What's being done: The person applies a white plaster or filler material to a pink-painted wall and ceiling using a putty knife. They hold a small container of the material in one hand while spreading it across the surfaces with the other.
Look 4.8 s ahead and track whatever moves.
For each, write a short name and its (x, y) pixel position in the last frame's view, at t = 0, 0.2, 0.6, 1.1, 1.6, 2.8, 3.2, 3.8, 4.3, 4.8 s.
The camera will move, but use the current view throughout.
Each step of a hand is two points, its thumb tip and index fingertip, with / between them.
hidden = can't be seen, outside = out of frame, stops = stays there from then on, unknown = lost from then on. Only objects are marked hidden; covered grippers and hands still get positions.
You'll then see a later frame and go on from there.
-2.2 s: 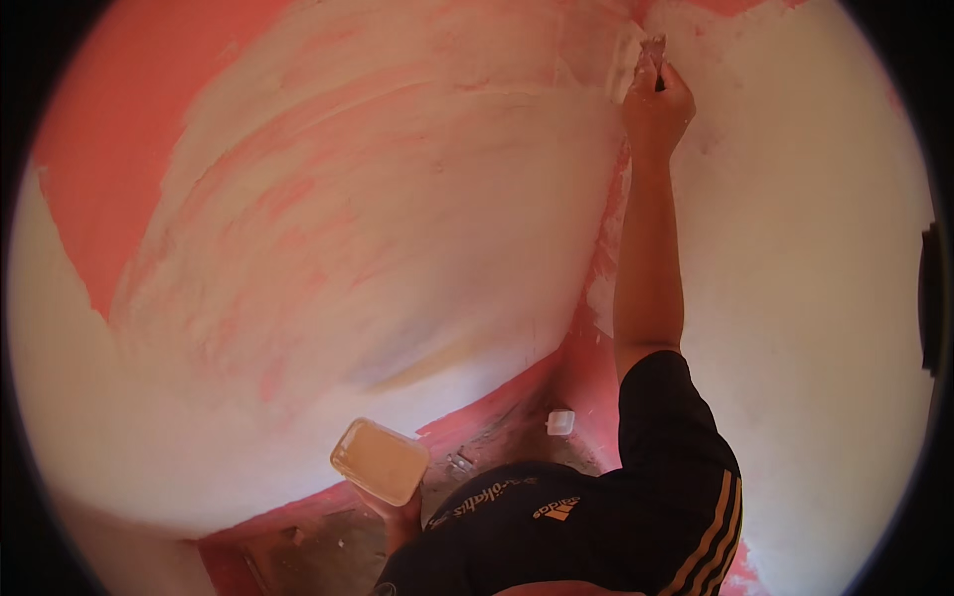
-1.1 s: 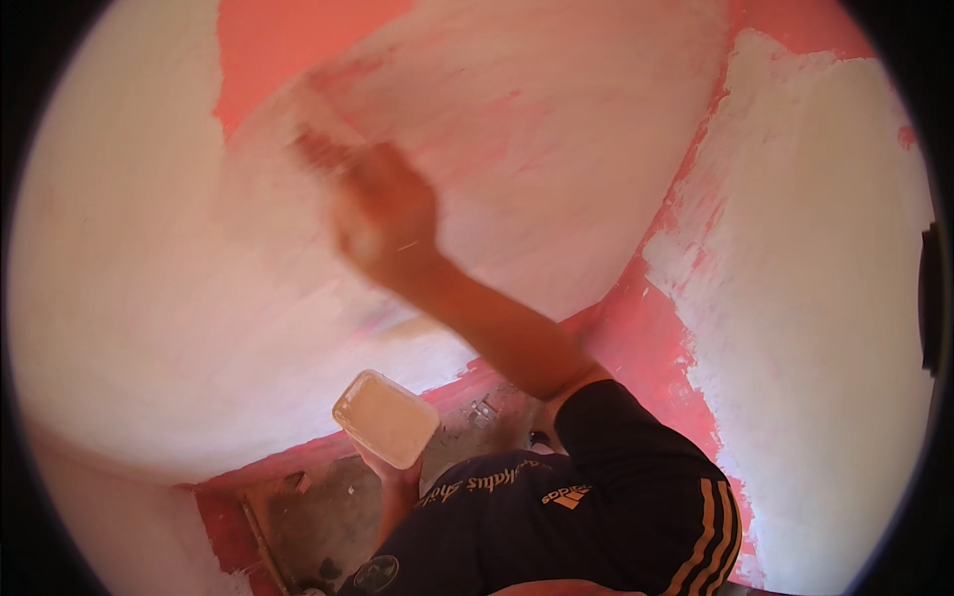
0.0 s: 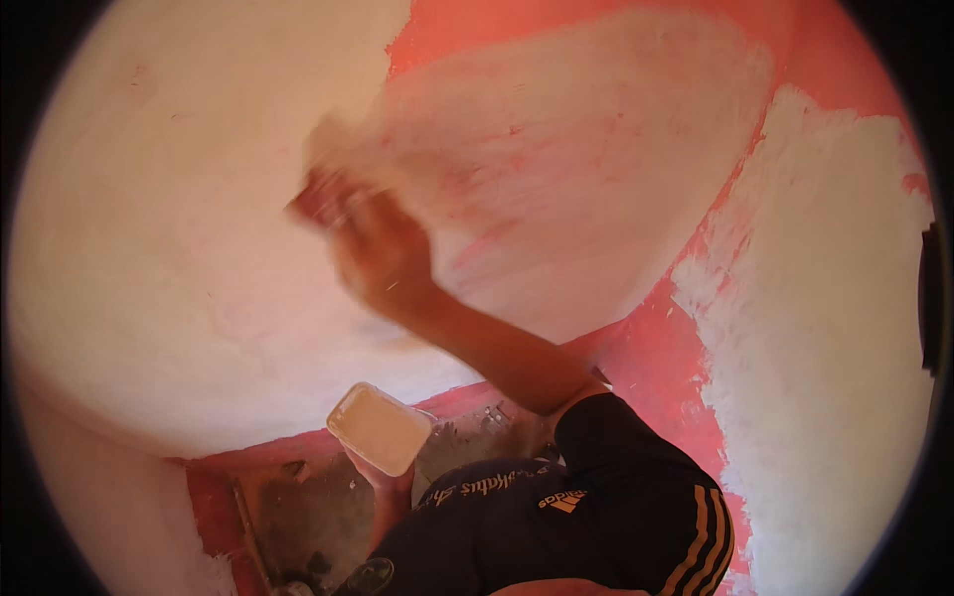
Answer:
wide reddish putty knife: (328, 179) (479, 118) (278, 198) (257, 146) (618, 90) (737, 147) (439, 189) (370, 209) (758, 159) (619, 135)
rectangular plastic tub of filler: (379, 428) (370, 428) (360, 440) (337, 470) (349, 471) (413, 445) (444, 408) (401, 419) (433, 419) (527, 387)
left hand: (345, 437)/(363, 410) (335, 436)/(352, 408) (327, 453)/(340, 423) (307, 478)/(317, 450) (318, 483)/(329, 455) (380, 458)/(393, 429) (414, 422)/(427, 390) (371, 431)/(384, 403) (399, 427)/(418, 399) (499, 401)/(510, 373)
right hand: (347, 227)/(337, 190) (495, 160)/(493, 145) (322, 230)/(296, 216) (276, 184)/(236, 148) (608, 121)/(613, 103) (743, 153)/(735, 153) (473, 219)/(460, 199) (401, 249)/(380, 220) (759, 162)/(752, 158) (613, 167)/(629, 131)

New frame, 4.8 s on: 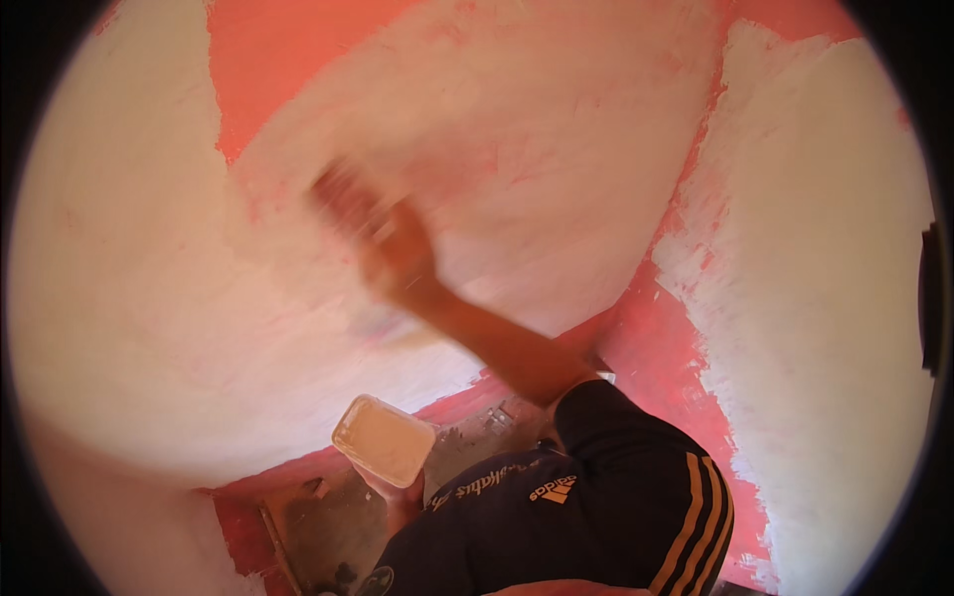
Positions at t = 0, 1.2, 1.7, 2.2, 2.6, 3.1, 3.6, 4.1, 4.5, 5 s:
wide reddish putty knife: (350, 194) (675, 141) (726, 84) (709, 131) (631, 126) (578, 181) (365, 274) (724, 97) (729, 59) (720, 71)
rectangular plastic tub of filler: (383, 440) (387, 415) (552, 335) (604, 322) (558, 356) (409, 428) (339, 450) (407, 394) (520, 317) (612, 290)
left hand: (353, 453)/(366, 427) (360, 430)/(377, 404) (532, 348)/(539, 324) (588, 331)/(592, 311) (534, 370)/(538, 344) (378, 440)/(386, 413) (309, 457)/(320, 433) (378, 406)/(395, 380) (497, 328)/(508, 309) (603, 293)/(601, 280)
right hand: (368, 227)/(344, 192) (671, 158)/(670, 153) (723, 96)/(720, 95) (702, 132)/(701, 130) (627, 155)/(625, 152) (559, 202)/(556, 190) (394, 316)/(393, 310) (722, 109)/(721, 104) (726, 72)/(725, 70) (715, 84)/(714, 79)

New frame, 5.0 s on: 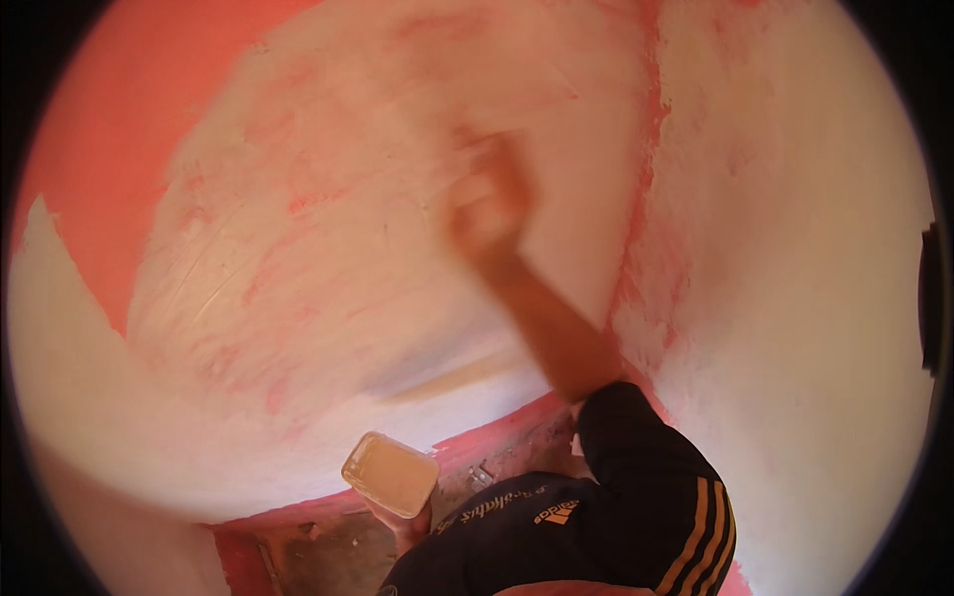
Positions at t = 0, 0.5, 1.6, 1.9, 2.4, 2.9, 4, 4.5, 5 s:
wide reddish putty knife: (465, 131) (185, 317) (131, 432) (128, 465) (92, 371) (91, 450) outside outside outside
rectangular plastic tub of filler: (391, 474) (367, 499) (210, 549) (206, 548) (202, 552) (200, 560) (293, 517) (367, 489) (404, 486)
left hand: (369, 482)/(378, 462) (338, 503)/(349, 478) (197, 550)/(200, 537) (194, 549)/(196, 536) (191, 553)/(193, 540) (188, 558)/(191, 548) (272, 517)/(284, 504) (341, 495)/(354, 479) (375, 492)/(390, 472)
right hand: (450, 174)/(445, 163) (228, 349)/(201, 332) (145, 443)/(141, 436) (146, 477)/(133, 474) (110, 396)/(106, 384) (108, 472)/(106, 465) outside outside outside

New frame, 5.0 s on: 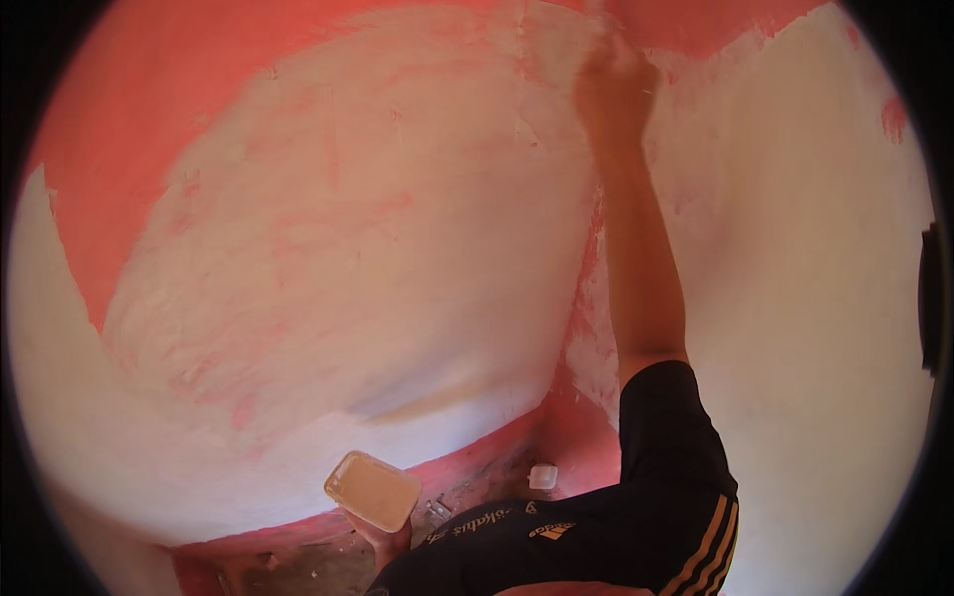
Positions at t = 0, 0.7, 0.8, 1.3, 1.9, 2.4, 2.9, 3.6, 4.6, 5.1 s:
wide reddish putty knife: (602, 33) (473, 71) (422, 78) (277, 64) (99, 215) (35, 303) (135, 466) (362, 585) (415, 585) (431, 585)
rectangular plastic tub of filler: (373, 490) (370, 501) (367, 503) (281, 521) (219, 549) (184, 558) (200, 568) (362, 579) (420, 585) (433, 586)
left hand: (345, 496)/(359, 476) (341, 496)/(358, 480) (339, 496)/(356, 481) (259, 515)/(271, 502) (199, 540)/(210, 528) (167, 553)/(174, 540) (178, 561)/(187, 546) (330, 577)/(350, 556) (380, 586)/(408, 562) (392, 589)/(423, 561)
right hand: (577, 51)/(588, 29) (440, 104)/(439, 57) (406, 121)/(401, 68) (272, 91)/(269, 45) (111, 249)/(99, 215) (51, 321)/(32, 297) (136, 473)/(134, 454) (366, 580)/(358, 559) (423, 583)/(411, 564) (438, 582)/(427, 564)

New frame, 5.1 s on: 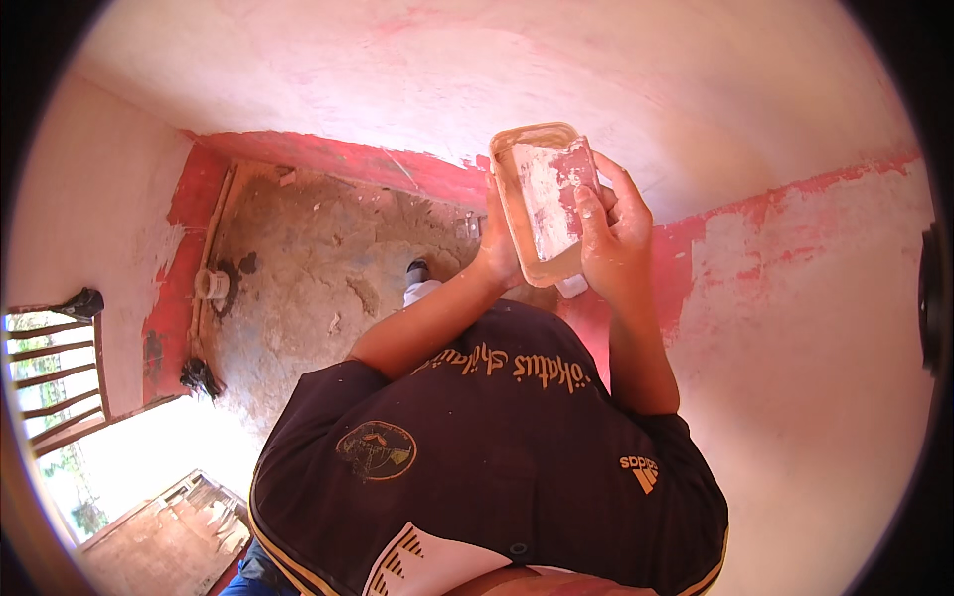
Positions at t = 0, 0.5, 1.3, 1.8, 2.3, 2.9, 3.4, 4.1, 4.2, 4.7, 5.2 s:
wide reddish putty knife: (556, 194) (618, 176) (774, 161) (706, 158) (872, 183) hidden hidden hidden hidden hidden hidden
rectangular plastic tub of filler: (543, 206) (578, 202) (626, 181) (632, 167) (686, 189) (310, 60) (220, 55) (240, 26) (254, 21) (511, 35) (605, 75)
left hand: (487, 165)/(566, 163) (531, 164)/(591, 163) (564, 123)/(642, 142) (576, 112)/(651, 126) (670, 133)/(698, 143) (256, 56)/(325, 26) (191, 56)/(230, 30) (211, 26)/(256, 5) (222, 21)/outside (455, 4)/(516, 3) (550, 43)/(602, 41)
right hand: (581, 193)/(584, 161) (651, 170)/(646, 149) (774, 200)/(800, 178) (721, 189)/(735, 164) (890, 216)/(887, 200) unknown

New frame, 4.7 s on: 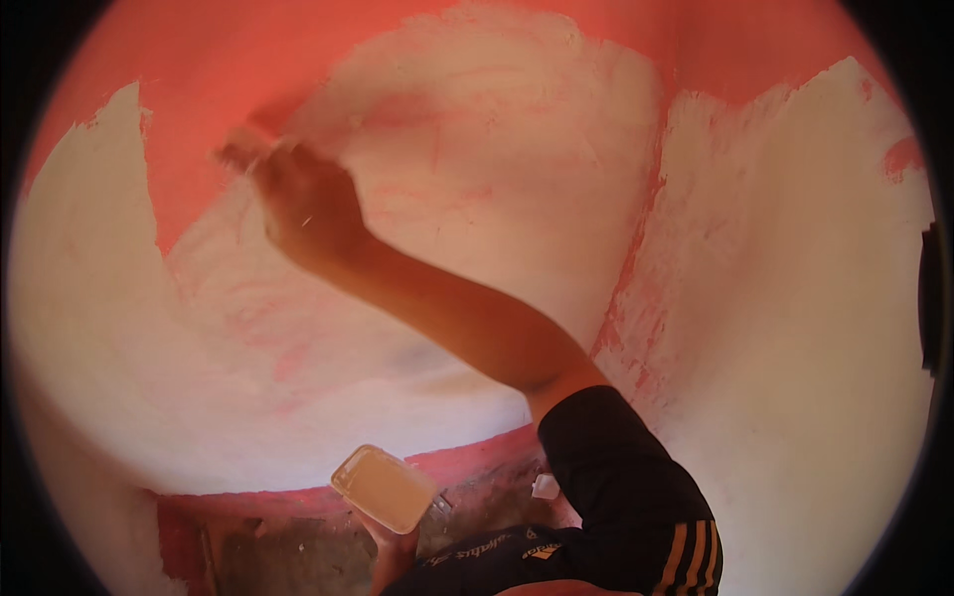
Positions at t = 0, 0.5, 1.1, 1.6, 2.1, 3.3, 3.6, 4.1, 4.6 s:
wide reddish putty knife: (250, 146) (358, 107) (370, 125) (346, 81) (554, 77) (676, 110) (484, 93) (627, 120) (594, 157)
rectangular plastic tub of filler: (385, 487) (435, 493) (442, 503) (308, 514) (241, 493) (383, 469) (441, 450) (501, 452) (502, 453)
left hand: (350, 486)/(373, 463) (405, 504)/(422, 473) (409, 506)/(427, 478) (278, 515)/(296, 491) (217, 492)/(234, 476) (352, 472)/(373, 450) (411, 454)/(430, 433) (477, 451)/(491, 433) (481, 452)/(495, 435)
right hand: (288, 189)/(272, 171) (370, 147)/(360, 109) (390, 166)/(373, 139) (343, 108)/(340, 69) (526, 65)/(551, 40) (666, 113)/(664, 108) (520, 142)/(516, 120) (638, 163)/(633, 145) (593, 187)/(591, 173)

